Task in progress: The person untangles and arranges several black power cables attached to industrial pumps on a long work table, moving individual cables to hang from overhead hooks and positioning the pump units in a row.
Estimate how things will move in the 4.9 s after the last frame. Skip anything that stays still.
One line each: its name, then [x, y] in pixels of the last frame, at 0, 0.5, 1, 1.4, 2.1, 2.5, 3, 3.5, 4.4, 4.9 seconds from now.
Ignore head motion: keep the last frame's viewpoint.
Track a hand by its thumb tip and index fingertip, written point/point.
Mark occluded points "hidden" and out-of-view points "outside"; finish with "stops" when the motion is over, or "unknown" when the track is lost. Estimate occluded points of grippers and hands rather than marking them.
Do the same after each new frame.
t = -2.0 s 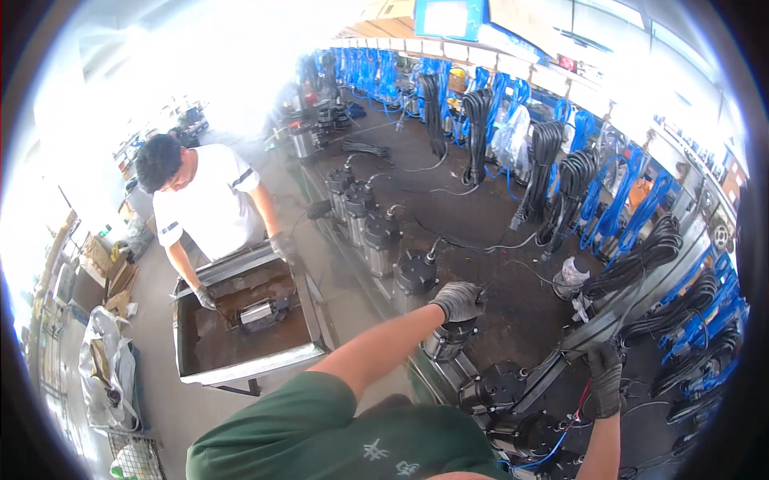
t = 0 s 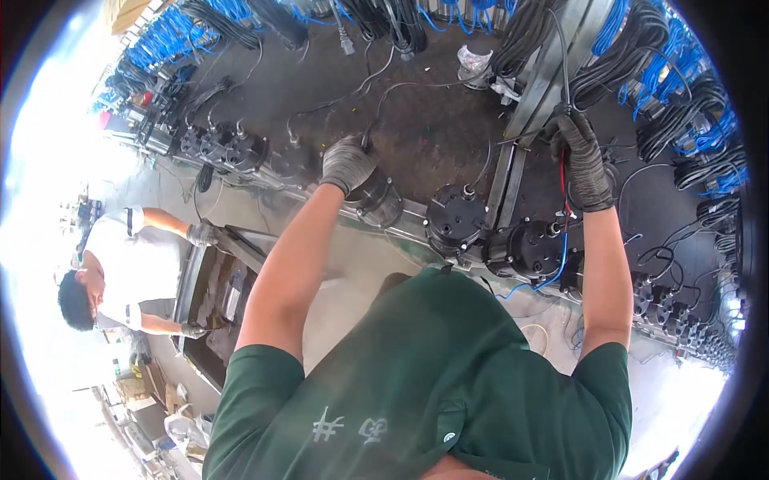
red and blue test lead with socket: [565, 186] [568, 184] [563, 185] [566, 191] [567, 208] [627, 161] [627, 154] [607, 186] [614, 223] [590, 215]
coiled black power cable: [524, 36] [520, 37] [518, 36] [528, 26] [535, 6] [532, 1] stops
coiled black power cable: [621, 58] [621, 58] [621, 58] [621, 58] [621, 58] [617, 57] [616, 61] [603, 49] [633, 62] [621, 58]
left hand: [373, 150]/[367, 147] [376, 142]/[371, 143] [373, 144]/[369, 145] [370, 142]/[363, 144] [369, 142]/[361, 145] [371, 144]/[363, 145] [371, 146]/[362, 145] [368, 144]/[362, 145] stops
right hand: [563, 119]/[553, 121] [561, 123]/[556, 120] [559, 121]/[546, 113] [559, 118]/[549, 118] [562, 122]/[554, 125] [664, 102]/[661, 105] [659, 99]/[652, 106] [610, 117]/[609, 110] [611, 156]/[617, 137] [587, 160]/[599, 134]

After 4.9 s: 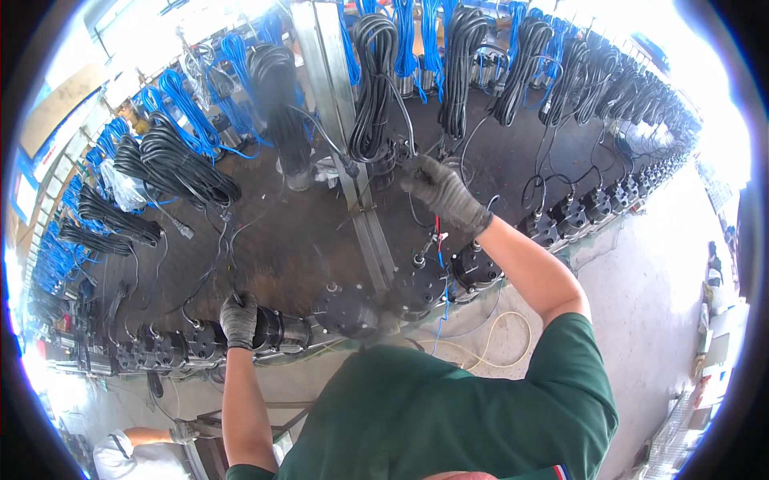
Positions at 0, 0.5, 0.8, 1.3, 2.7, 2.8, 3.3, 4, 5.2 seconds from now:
red and blue test lead with socket: [437, 226] [480, 198] [474, 202] [454, 207] [448, 208] [448, 210] [438, 216] [434, 215] [463, 215]
coiled black power cable: [373, 88] [390, 85] [380, 91] [382, 130] [366, 86] [365, 86] [362, 88] [363, 86] [373, 81]
left hand: [248, 295]/[242, 298] [308, 308]/[289, 282] [369, 310]/[357, 278] [342, 292]/[315, 272] [356, 285]/[339, 265] [409, 273]/[402, 252] [412, 264]/[412, 234] [390, 267]/[386, 239] [430, 263]/[430, 244]
right hand: [402, 191]/[401, 160] [480, 227]/[478, 213] [475, 226]/[480, 218] [461, 245]/[468, 218] [458, 247]/[454, 229] [456, 248]/[452, 230] [451, 253]/[449, 230] [449, 253]/[444, 231] [448, 210]/[440, 193]

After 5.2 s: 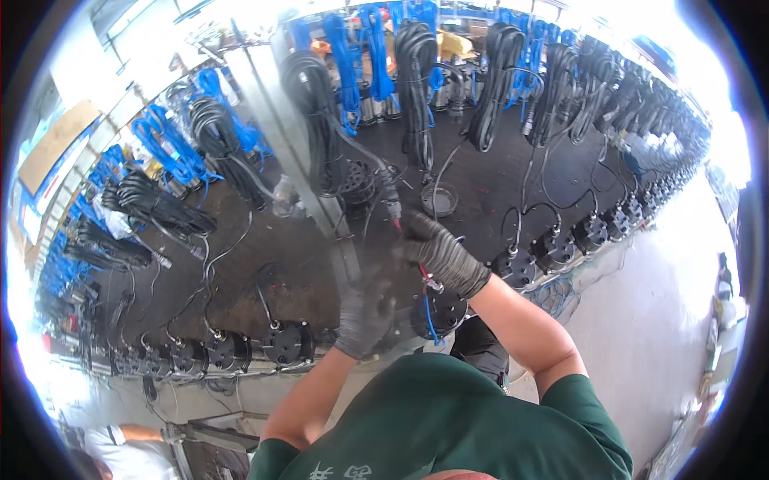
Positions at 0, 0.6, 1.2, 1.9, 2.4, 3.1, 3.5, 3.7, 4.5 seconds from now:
red and blue test lead with socket: [415, 258] [416, 250] [413, 237] [402, 243] [403, 241] [434, 223] [439, 223] [484, 218] [491, 184]
coiled black power cable: [315, 120] [328, 122] [332, 121] [328, 117] [319, 121] [312, 115] [303, 120] [298, 122] [299, 113]
coiled black power cable: [416, 94] [416, 94] [416, 94] [416, 94] [416, 94] [416, 94] [416, 94] [416, 94] [417, 71]
left hand: [388, 301]/[386, 284] [394, 298]/[391, 281] [395, 297]/[394, 280] [394, 300]/[391, 284] [384, 288]/[380, 253] [391, 217]/[397, 194] [387, 218]/[404, 184] [424, 162]/[417, 134] [458, 126]/[459, 121]
right hand: [396, 253]/[392, 234] [408, 215]/[405, 229] [408, 244]/[409, 245] [396, 257]/[395, 253] [399, 251]/[398, 239] [428, 227]/[424, 215] [439, 232]/[431, 220] [494, 205]/[480, 198] [496, 151]/[479, 160]

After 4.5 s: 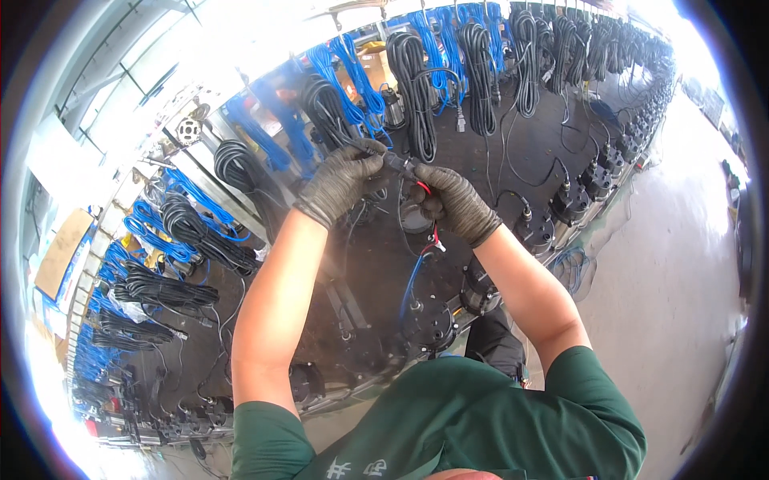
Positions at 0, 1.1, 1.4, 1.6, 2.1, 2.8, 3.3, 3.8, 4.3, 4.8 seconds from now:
red and blue test lead with socket: [428, 198] [411, 207] [408, 211] [392, 244] [448, 222] [471, 199] [461, 206] stops
black and steel pump: hidden hidden hidden hidden [479, 277] [494, 270] [490, 275] stops
coiled black power cable: [250, 186] [256, 190] [262, 197] [270, 211] [260, 191] stops
coiled black power cable: [330, 116] [326, 122] [325, 131] [329, 160] [348, 152] [367, 121] [361, 125] stops
left hand: [379, 155]/[382, 149] [378, 171]/[378, 163] [372, 174]/[375, 168] [351, 217]/[353, 205] [392, 330]/[374, 307] [393, 338]/[381, 322] [381, 334]/[371, 323] [377, 334]/[369, 324] [456, 310]/[450, 291] [457, 306]/[450, 299]
right hand: [422, 165]/[410, 179] [412, 172]/[402, 189] [407, 174]/[393, 190] [392, 262]/[386, 260] [470, 300]/[468, 293] [480, 238]/[494, 232] [478, 240]/[487, 235] [475, 242]/[482, 231] [481, 242]/[484, 234] [479, 243]/[487, 237]

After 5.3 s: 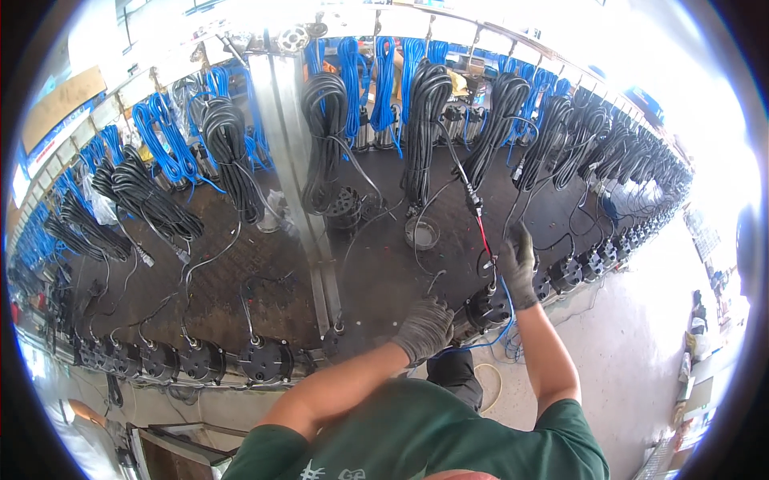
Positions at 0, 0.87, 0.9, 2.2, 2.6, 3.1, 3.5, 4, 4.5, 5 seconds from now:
red and blue test lead with socket: [484, 238] [453, 270] [453, 270] [469, 278] [472, 260] [469, 258] [464, 267] [461, 271] stops
black and steel pump: [423, 335] [424, 336] [425, 336] [443, 342] [443, 342] [433, 335] [443, 335] [444, 336] [450, 336] [453, 339]
coiled black power cable: [424, 132] [429, 137] [429, 138] [451, 137] [475, 139] [478, 139] [467, 139] stops
left hand: [451, 326]/[445, 320] [450, 325]/[445, 315] [450, 325]/[445, 315] [427, 296]/[423, 267] [405, 304]/[387, 287] [390, 304]/[380, 305] [394, 303]/[383, 304] stops
right hand: [500, 241]/[515, 223] [457, 213]/[451, 219] [457, 214]/[450, 219] [459, 213]/[451, 233] [460, 216]/[452, 223] [458, 216]/[441, 217] [449, 218]/[443, 222] stops

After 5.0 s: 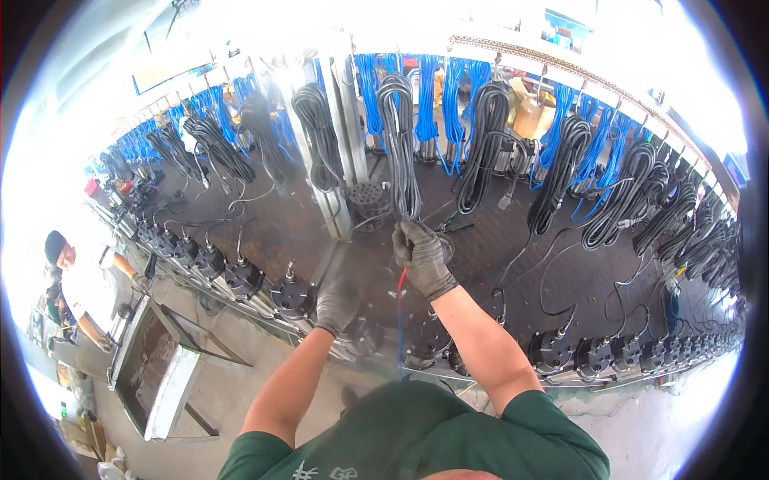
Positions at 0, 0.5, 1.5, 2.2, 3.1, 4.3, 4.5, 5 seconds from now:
red and blue test lead with socket: [401, 281] [427, 328] [523, 282] [516, 280] [495, 272] [486, 285] [489, 285] [494, 284]
black and steel pump: [351, 325] [361, 326] [407, 324] [407, 324] [407, 324] [361, 321] stops
black and steel pump: [494, 343] [494, 343] [494, 343] [494, 343] [494, 343] [480, 344] stops
coiled black power cable: [399, 144] [398, 136] [491, 135] [492, 136] [487, 147] [483, 154] stops
left hand: [358, 292]/[350, 285] [349, 286]/[351, 260] [524, 213]/[524, 206] [513, 214]/[508, 205] [477, 258]/[476, 246] [364, 301]/[348, 269] [370, 311]/[355, 287] [365, 314]/[352, 294]
right hand: [406, 223]/[401, 228] [435, 317]/[432, 290] [525, 244]/[515, 247] [524, 233]/[512, 238] [489, 287]/[485, 283] [477, 322]/[474, 312] stops

